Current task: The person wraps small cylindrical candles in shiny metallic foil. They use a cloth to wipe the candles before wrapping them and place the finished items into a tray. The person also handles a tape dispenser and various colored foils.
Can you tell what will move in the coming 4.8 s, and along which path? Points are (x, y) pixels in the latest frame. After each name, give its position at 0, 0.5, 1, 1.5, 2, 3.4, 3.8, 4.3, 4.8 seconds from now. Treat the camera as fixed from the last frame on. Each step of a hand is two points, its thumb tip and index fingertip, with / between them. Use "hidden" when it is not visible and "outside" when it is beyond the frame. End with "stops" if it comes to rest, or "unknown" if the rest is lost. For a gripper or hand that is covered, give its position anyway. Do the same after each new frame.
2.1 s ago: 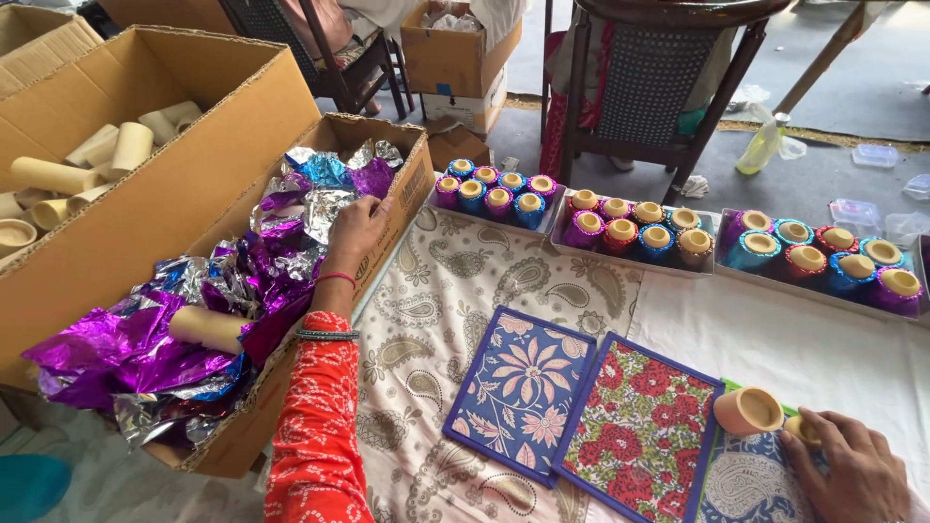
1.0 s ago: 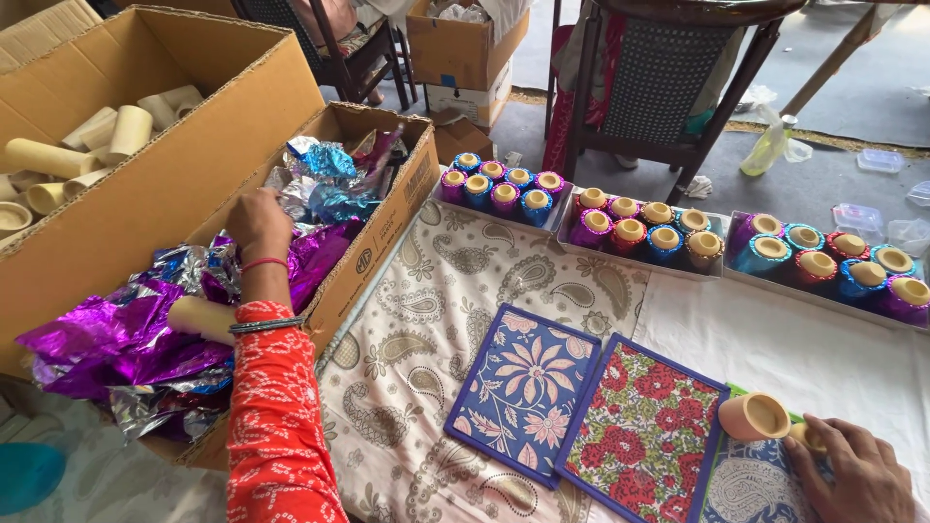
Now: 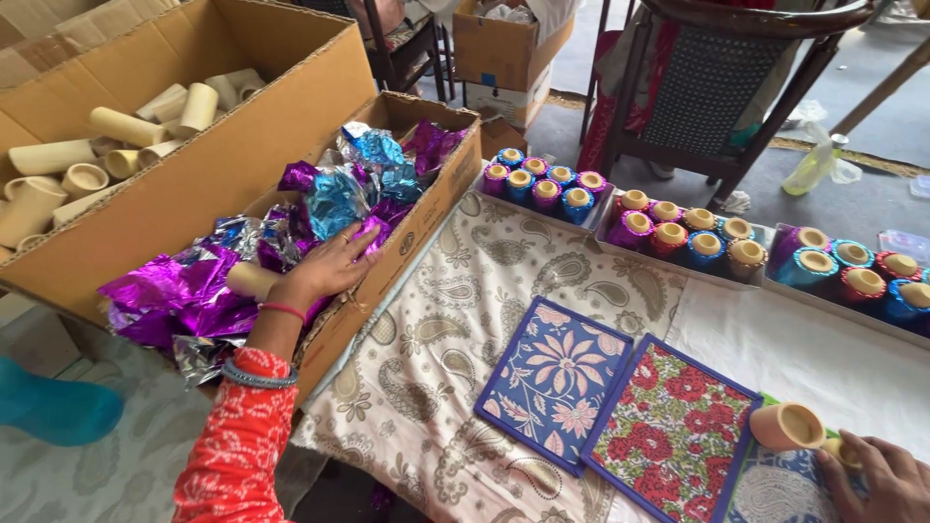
left hand: (380, 258)/(374, 227) (345, 249)/(343, 219) (416, 311)/(397, 256) (383, 295)/(378, 274) (328, 249)/(314, 232) (318, 249)/(290, 237) (265, 247)/(254, 218) (269, 243)/(262, 223) (300, 230)/(279, 236)
right hand: (820, 461)/(846, 439) (757, 383)/(766, 341) (375, 272)/(361, 246) (337, 250)/(361, 248) (354, 248)/(365, 242) (370, 262)/(357, 259) (370, 258)/(360, 244) (368, 261)/(358, 227) (358, 224)/(356, 211)

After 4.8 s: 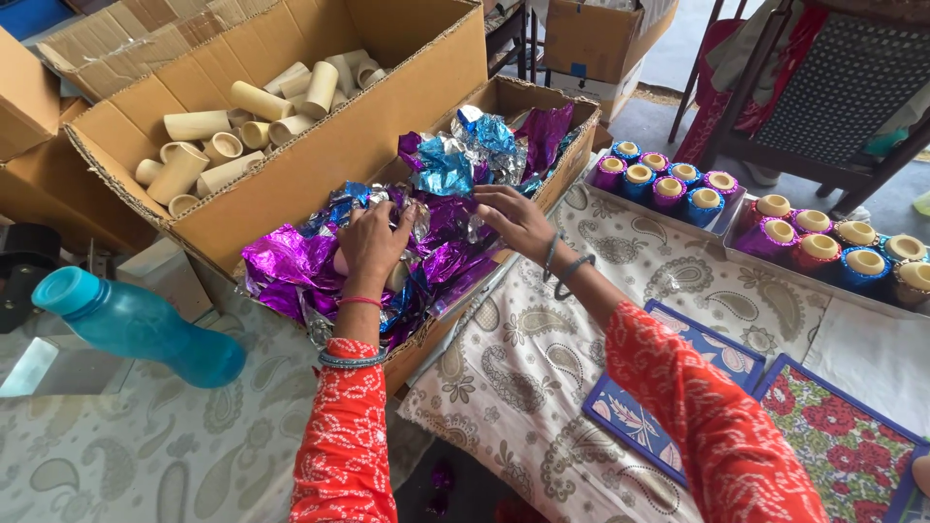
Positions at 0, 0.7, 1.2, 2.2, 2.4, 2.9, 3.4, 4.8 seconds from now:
purple and silver foil sheet: (468, 232) (486, 304) (727, 375) (859, 508) (851, 509) (797, 489) (808, 495) (846, 522)
left hand: (417, 210)/(393, 214) (449, 250)/(453, 218) (471, 213)/(467, 188) (820, 413)/(831, 441) (826, 436)/(822, 430) (768, 419)/(780, 387) (801, 428)/(816, 400) (826, 449)/(840, 427)
right hand: (482, 211)/(474, 197) (526, 319)/(522, 312) (754, 384)/(742, 383) outside outside outside (881, 511)/(901, 476) (879, 517)/(904, 482)

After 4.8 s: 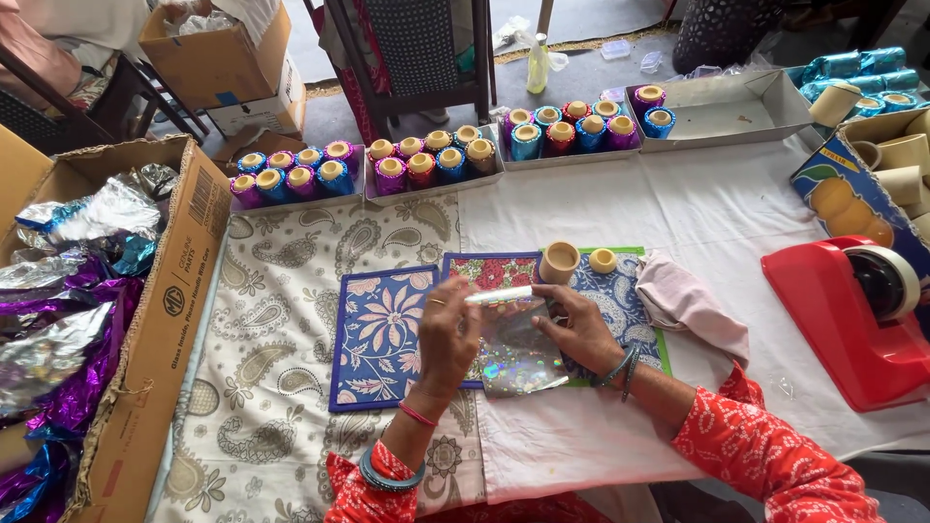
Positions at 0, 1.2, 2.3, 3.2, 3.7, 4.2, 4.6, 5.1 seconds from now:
purple and silver foil sheet: (516, 341) (516, 366) (513, 361) (519, 358) (518, 354) (520, 354) (519, 348) (518, 343)
beige cylindrical candle: (559, 263) (514, 294) (504, 305) (510, 311) stops
left hand: (474, 305)/(471, 284) (504, 339)/(502, 324) (494, 328)/(484, 319) (494, 335)/(492, 322) (481, 327)/(478, 296) (506, 337)/(499, 293) stops
right hand: (533, 320)/(532, 286) (518, 316)/(516, 261) (525, 295)/(526, 283) (525, 287)/(522, 285) (518, 324)/(520, 295) (516, 328)/(519, 300) (525, 298)/(519, 289) (517, 312)/(511, 294)

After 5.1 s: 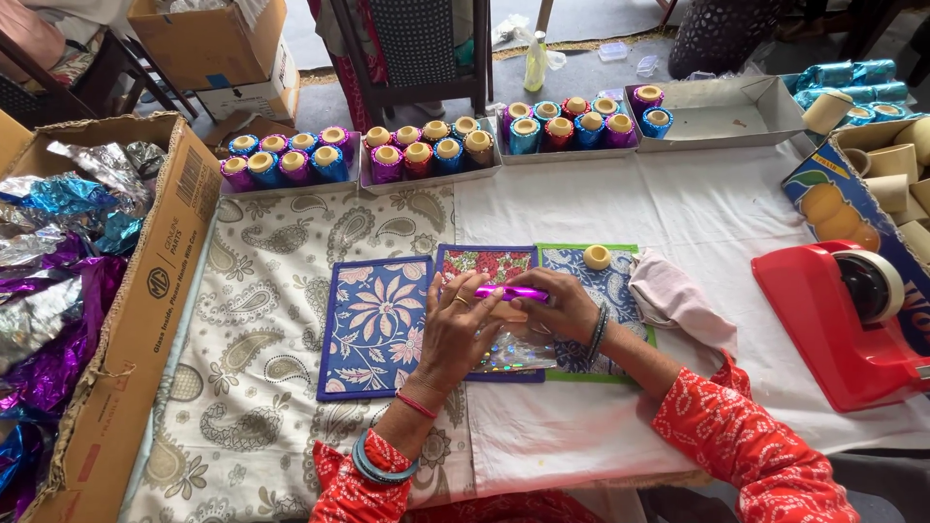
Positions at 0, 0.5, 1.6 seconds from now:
right hand: (516, 303)/(510, 284) (519, 298)/(516, 287) (515, 325)/(513, 296)

